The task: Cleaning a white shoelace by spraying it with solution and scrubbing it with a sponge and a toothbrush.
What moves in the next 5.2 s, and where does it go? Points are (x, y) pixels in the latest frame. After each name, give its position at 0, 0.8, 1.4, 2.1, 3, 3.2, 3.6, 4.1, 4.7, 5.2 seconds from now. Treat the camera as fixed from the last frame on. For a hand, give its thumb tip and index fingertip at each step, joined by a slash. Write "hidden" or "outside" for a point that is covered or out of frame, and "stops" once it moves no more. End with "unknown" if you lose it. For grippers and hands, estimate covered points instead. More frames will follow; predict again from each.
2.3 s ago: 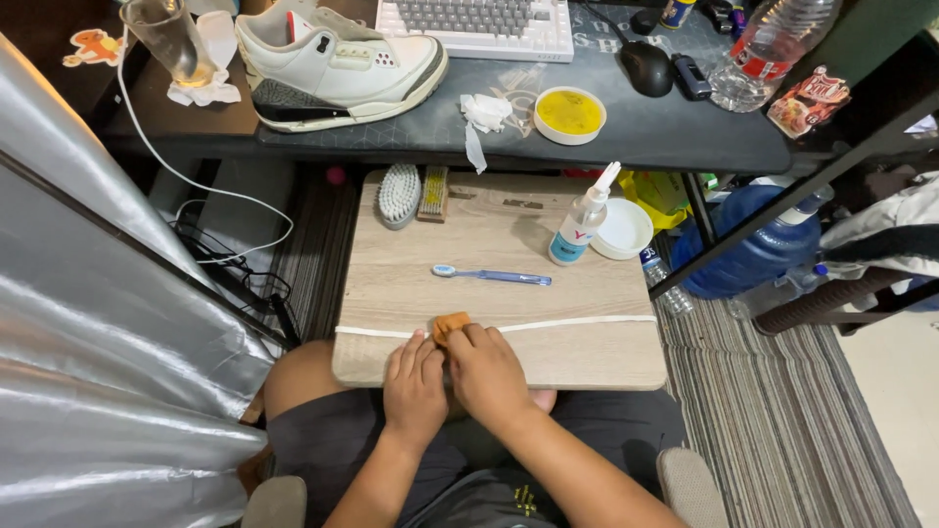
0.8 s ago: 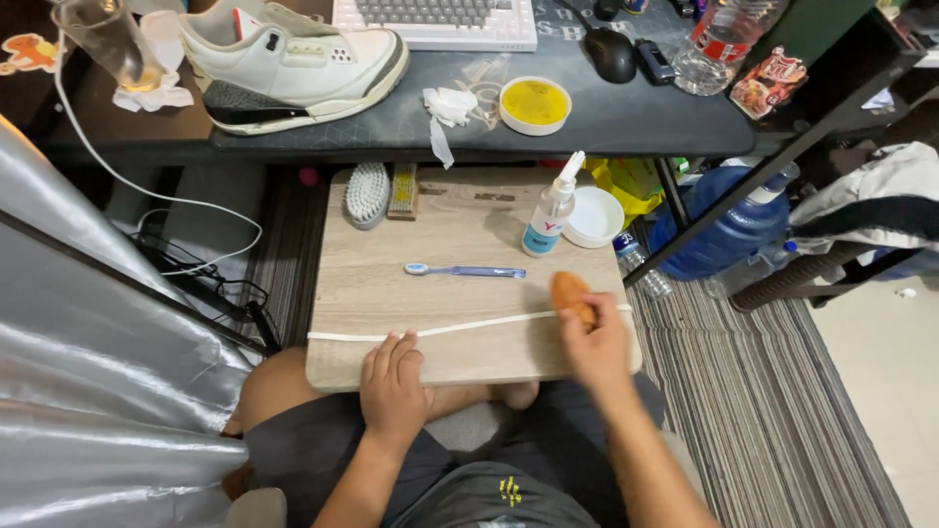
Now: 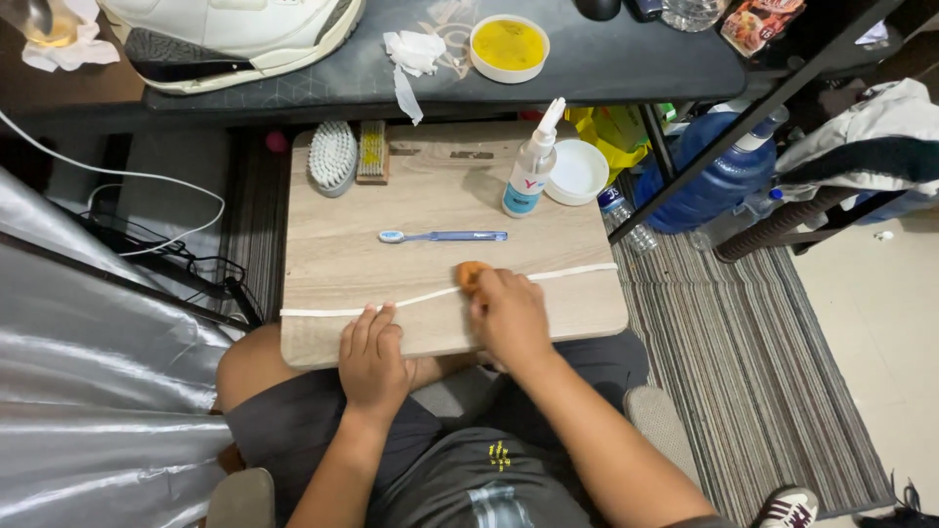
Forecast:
orange cloth: (471, 276) (582, 302) (474, 351) (467, 382) (474, 394) (465, 390) (478, 389) (468, 366) (457, 353) (458, 349)
left hand: (396, 334)/(400, 335) (403, 358)/(377, 317) (469, 359)/(476, 343) (478, 380)/(467, 352) (472, 382)/(457, 372) (455, 367)/(450, 365) (449, 357)/(461, 362) (469, 364)/(466, 353) (467, 354)/(439, 331) (473, 344)/(454, 330)
right hand: (477, 303)/(483, 297) (610, 301)/(591, 289) (487, 360)/(498, 332) (489, 372)/(470, 354) (501, 363)/(492, 361) (484, 390)/(476, 362) (481, 385)/(478, 367) (483, 373)/(485, 332) (470, 377)/(466, 362) (484, 358)/(483, 349)

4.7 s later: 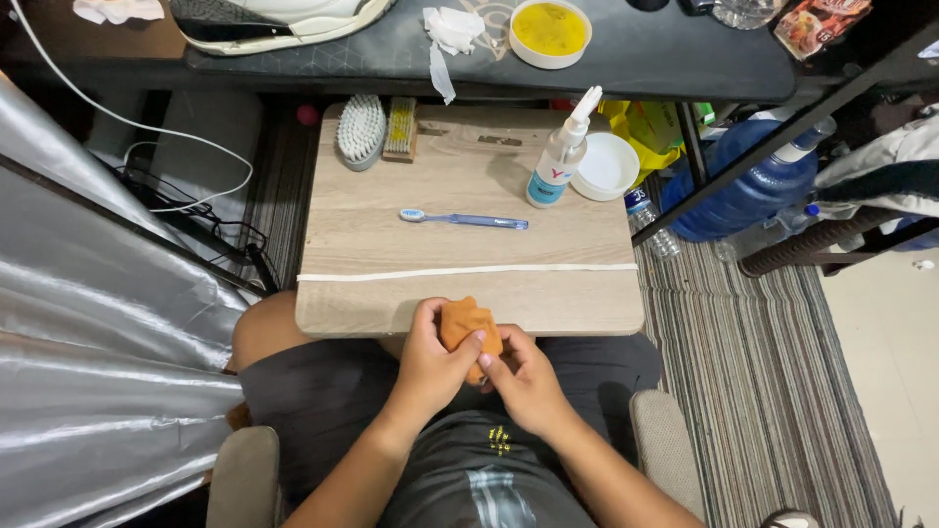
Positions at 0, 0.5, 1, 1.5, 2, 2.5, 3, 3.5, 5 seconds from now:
orange cloth: (469, 331) (472, 328) (463, 346) (437, 357) (437, 357) (437, 355) (431, 355) (419, 350) (424, 351)
left hand: (479, 333)/(454, 308) (487, 324)/(469, 310) (463, 345)/(449, 314) (450, 336)/(430, 281) (448, 318)/(430, 269) (449, 319)/(429, 273) (446, 321)/(432, 272) (420, 327)/(416, 274) (435, 332)/(439, 282)
right hand: (481, 356)/(478, 342) (496, 339)/(496, 330) (467, 371)/(473, 346) (464, 303)/(463, 273) (476, 300)/(479, 269) (505, 296)/(520, 266) (499, 297)/(514, 265) (480, 327)/(497, 282) (480, 314)/(489, 277)

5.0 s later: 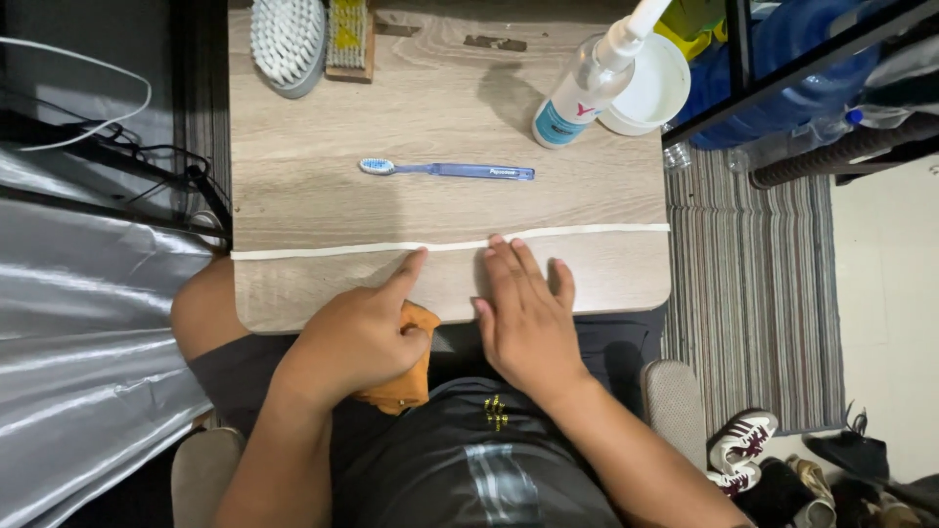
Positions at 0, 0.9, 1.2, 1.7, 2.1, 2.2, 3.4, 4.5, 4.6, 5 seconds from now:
orange cloth: (406, 364) (343, 295) (321, 286) (153, 269) (58, 258) (32, 271) (395, 233) (112, 291) (93, 291) (321, 272)
left hand: (419, 345)/(420, 263) (331, 289)/(322, 217) (303, 285)/(274, 224) (102, 243)/(168, 225) (31, 265)/(24, 217) (17, 287)/outside (406, 244)/(375, 235) (107, 277)/(72, 296) (73, 273)/(35, 297) (324, 256)/(283, 241)
right hand: (475, 301)/(485, 253) (562, 263)/(569, 269) (577, 254)/(583, 263) (572, 266)/(574, 257) (567, 262)/(574, 237) (564, 261)/(575, 231) (486, 291)/(498, 241) (495, 292)/(503, 242) (495, 294)/(504, 243) (491, 294)/(497, 246)

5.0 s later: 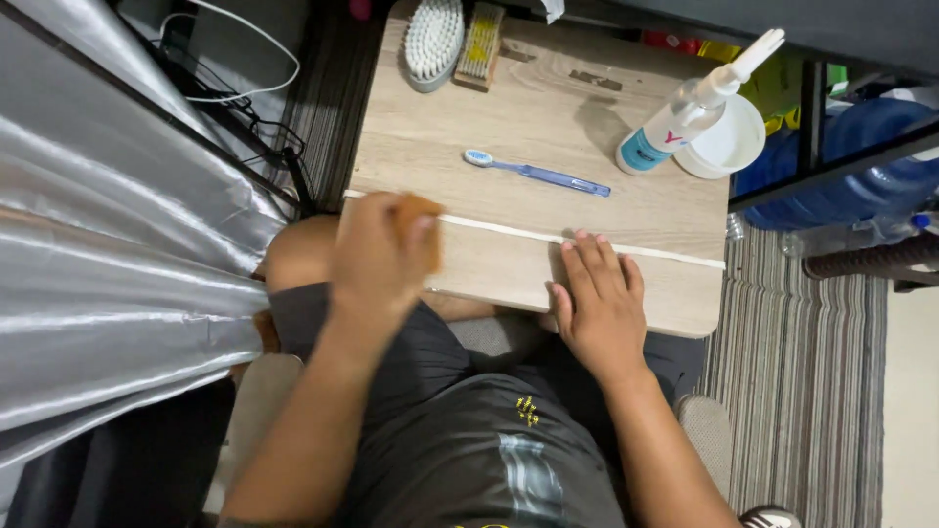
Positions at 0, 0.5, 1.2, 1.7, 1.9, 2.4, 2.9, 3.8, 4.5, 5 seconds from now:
orange cloth: (418, 227) (419, 207) (293, 206) (533, 336) (553, 284) (642, 245) (573, 233) (495, 206) (638, 240) (467, 209)
left hand: (427, 212)/(394, 197) (426, 214)/(402, 206) (296, 195)/(262, 192) (535, 323)/(528, 296) (554, 283)/(541, 259) (622, 239)/(618, 245) (571, 247)/(551, 233) (513, 212)/(499, 210) (620, 240)/(614, 241) (472, 216)/(471, 215)
right hand: (552, 285)/(566, 244) (553, 285)/(566, 242) (556, 286)/(572, 245) (566, 350)/(559, 298) (651, 277)/(640, 258) (667, 281)/(670, 249) (650, 273)/(651, 248) (648, 274)/(652, 252) (657, 285)/(681, 239) (663, 283)/(680, 237)

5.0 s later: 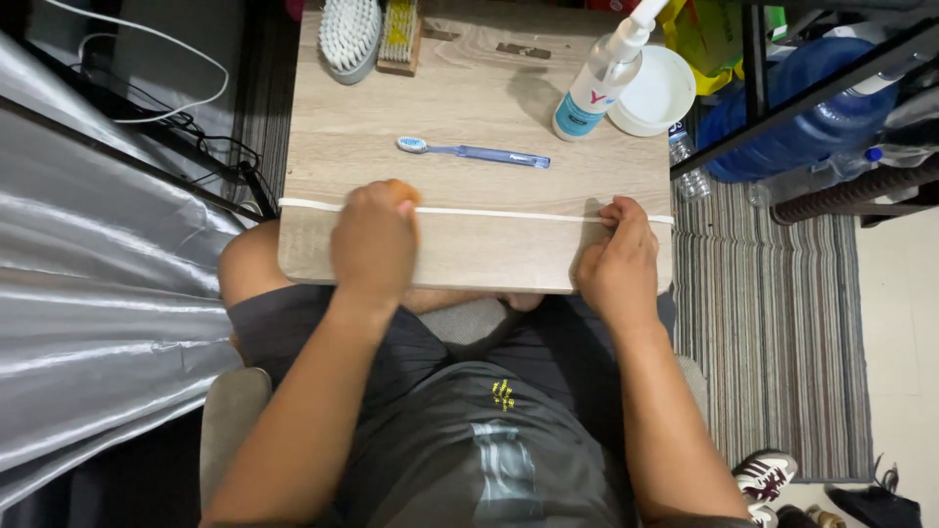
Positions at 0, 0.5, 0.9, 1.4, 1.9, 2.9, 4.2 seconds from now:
orange cloth: (403, 198) (421, 221) (486, 294) (480, 291) (449, 290) (500, 223) (472, 212)
white shoelace: (477, 213) (476, 214) (485, 215) (476, 218) (470, 216) (469, 218) (507, 219)
left hand: (410, 204)/(408, 203) (429, 206)/(401, 199) (493, 290)/(470, 270) (489, 281)/(463, 261) (456, 279)/(429, 264) (491, 209)/(484, 180) (465, 215)/(434, 169)
right hand: (609, 246)/(617, 198) (612, 242)/(617, 210) (516, 276)/(512, 224) (516, 262)/(530, 225) (554, 256)/(564, 234) (574, 245)/(575, 226) (567, 247)/(574, 225)

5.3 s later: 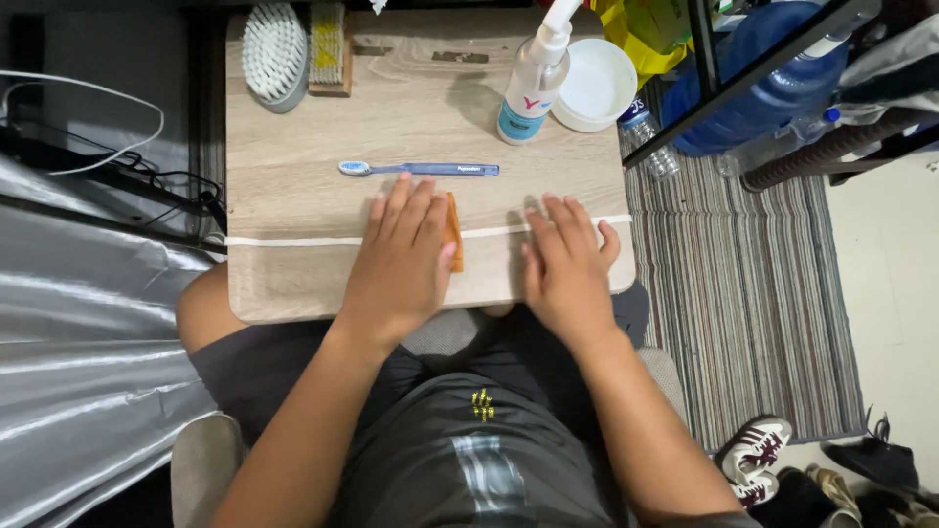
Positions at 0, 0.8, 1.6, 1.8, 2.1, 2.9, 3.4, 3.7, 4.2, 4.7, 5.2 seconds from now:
spray bottle with blue label: (534, 87) (534, 87) (553, 87) (588, 204) (561, 332) (544, 337) (567, 332) (570, 331) (585, 297) (534, 68) (529, 69)
white shoelace: (464, 233) (463, 231) (390, 247) stops
left hand: (448, 246)/(441, 198) (478, 275)/(442, 205) (482, 330)/(441, 206) stops
right hand: (527, 247)/(528, 215) (513, 253)/(533, 204) (520, 82)/(616, 13) (571, 170)/(632, 82) (541, 269)/(525, 247) (510, 266)/(496, 258) (535, 261)/(521, 260) (540, 260)/(527, 250) (566, 233)/(564, 205) (512, 31)/outside (558, 77)/(623, 30)

